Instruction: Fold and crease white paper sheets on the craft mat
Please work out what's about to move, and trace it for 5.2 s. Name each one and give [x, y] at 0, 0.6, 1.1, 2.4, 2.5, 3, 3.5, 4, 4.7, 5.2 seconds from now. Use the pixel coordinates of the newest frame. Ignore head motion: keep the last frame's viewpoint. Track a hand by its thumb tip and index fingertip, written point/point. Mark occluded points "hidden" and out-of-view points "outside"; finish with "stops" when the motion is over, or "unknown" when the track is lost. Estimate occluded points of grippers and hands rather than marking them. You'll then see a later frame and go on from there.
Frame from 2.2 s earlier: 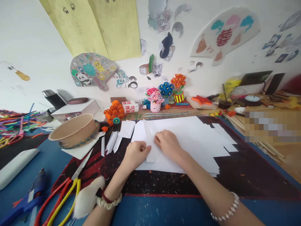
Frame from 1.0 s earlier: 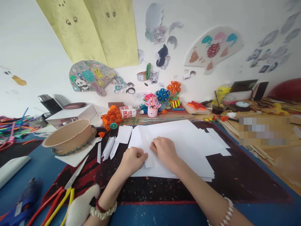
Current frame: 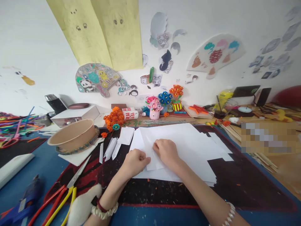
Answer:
white paper strip: [149, 149] [148, 150] [148, 149] [144, 149] [142, 147] [142, 147] [141, 145] [143, 148] [129, 138] [133, 133]
left hand: [151, 159]/[141, 166] [153, 159]/[142, 169] [152, 161]/[142, 170] [146, 157]/[136, 167] [143, 152]/[133, 164] [139, 151]/[134, 161] [139, 149]/[138, 151] [144, 144]/[137, 150] [118, 133]/[116, 142] [121, 134]/[122, 140]
right hand: [156, 143]/[158, 149] [157, 144]/[158, 150] [156, 144]/[158, 149] [158, 147]/[158, 150] [159, 146]/[159, 151] [159, 146]/[159, 150] [155, 146]/[154, 149] [147, 156]/[152, 160] [150, 145]/[151, 152] [155, 136]/[155, 138]

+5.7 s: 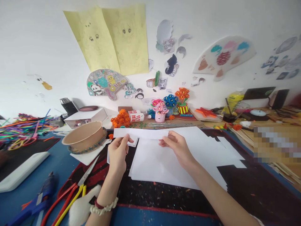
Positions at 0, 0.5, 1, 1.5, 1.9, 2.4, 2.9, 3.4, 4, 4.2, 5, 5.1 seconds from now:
white paper strip: [141, 134] [141, 133] [149, 138] [152, 139] [150, 139] [149, 141] [149, 141] [149, 142] [149, 141] [149, 141] [148, 142] [148, 143]
left hand: [129, 135]/[132, 141] [131, 136]/[132, 136] [139, 138]/[143, 129] [146, 143]/[148, 130] [144, 139]/[140, 131] [144, 140]/[140, 135] [145, 141]/[139, 135] [144, 140]/[139, 135] [140, 139]/[137, 134] [140, 139]/[138, 137] [140, 139]/[140, 141] [140, 140]/[139, 141]
right hand: [162, 136]/[169, 140] [160, 138]/[164, 140] [157, 140]/[156, 143] [154, 145]/[150, 140] [157, 141]/[153, 142] [158, 140]/[154, 141] [158, 142]/[158, 145] [158, 142]/[158, 145] [158, 142]/[159, 144] [159, 142]/[160, 144] stops

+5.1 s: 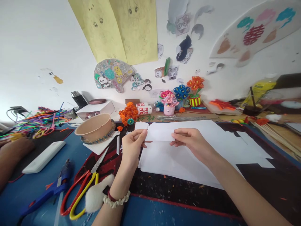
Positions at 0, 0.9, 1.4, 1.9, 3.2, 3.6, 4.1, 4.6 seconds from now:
white paper strip: [159, 134] [161, 134] [162, 132] [258, 139] [286, 148] stops
white paper sheet: [187, 151] [187, 151] [187, 151] [187, 151] [191, 141] [183, 165] [187, 161] [187, 162]
left hand: [149, 131]/[148, 132] [149, 131]/[148, 132] [151, 131]/[150, 131] [149, 137]/[148, 132] [153, 121]/[153, 128] [168, 130]/[170, 132] [160, 125]/[156, 130] [162, 123]/[158, 128]
right hand: [171, 135]/[172, 137] [172, 135]/[171, 135] [173, 131]/[173, 134] [240, 126]/[237, 125] [262, 118]/[225, 125] [204, 134]/[191, 129] [209, 127]/[200, 127] [210, 127]/[202, 129]

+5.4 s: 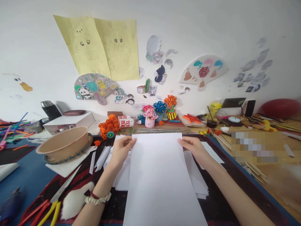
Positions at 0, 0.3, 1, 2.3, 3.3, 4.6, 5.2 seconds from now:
white paper sheet: [160, 176] [161, 176] [158, 121] [163, 121] [165, 137] [159, 150] [159, 150]
left hand: [139, 139]/[136, 143] [139, 140]/[138, 143] [129, 137]/[123, 136] [135, 141]/[136, 138] [158, 151]/[158, 135] [157, 143]/[149, 136] [157, 143]/[148, 136]
right hand: [178, 141]/[173, 142] [179, 140]/[174, 139] [205, 134]/[175, 134] [188, 133]/[184, 129] [177, 137]/[167, 131] [174, 144]/[166, 144] [174, 144]/[167, 147]

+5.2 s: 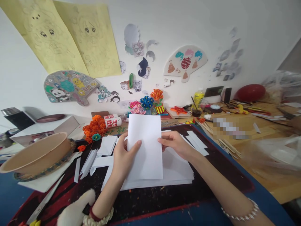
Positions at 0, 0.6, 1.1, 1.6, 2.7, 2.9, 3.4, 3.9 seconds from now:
white paper sheet: [145, 147] [144, 147] [144, 146] [145, 146] [156, 181] [156, 178] [155, 174] [153, 169]
left hand: [142, 140]/[134, 134] [142, 141]/[133, 134] [141, 141]/[133, 134] [141, 141]/[133, 134] [159, 186]/[160, 178] [160, 194]/[160, 178] [157, 194]/[160, 178] [150, 180]/[155, 172]
right hand: [158, 140]/[153, 142] [157, 141]/[159, 147] [157, 140]/[160, 147] [157, 139]/[161, 147] [154, 163]/[160, 158] [155, 161]/[160, 156] [154, 159]/[159, 157] [152, 158]/[157, 155]

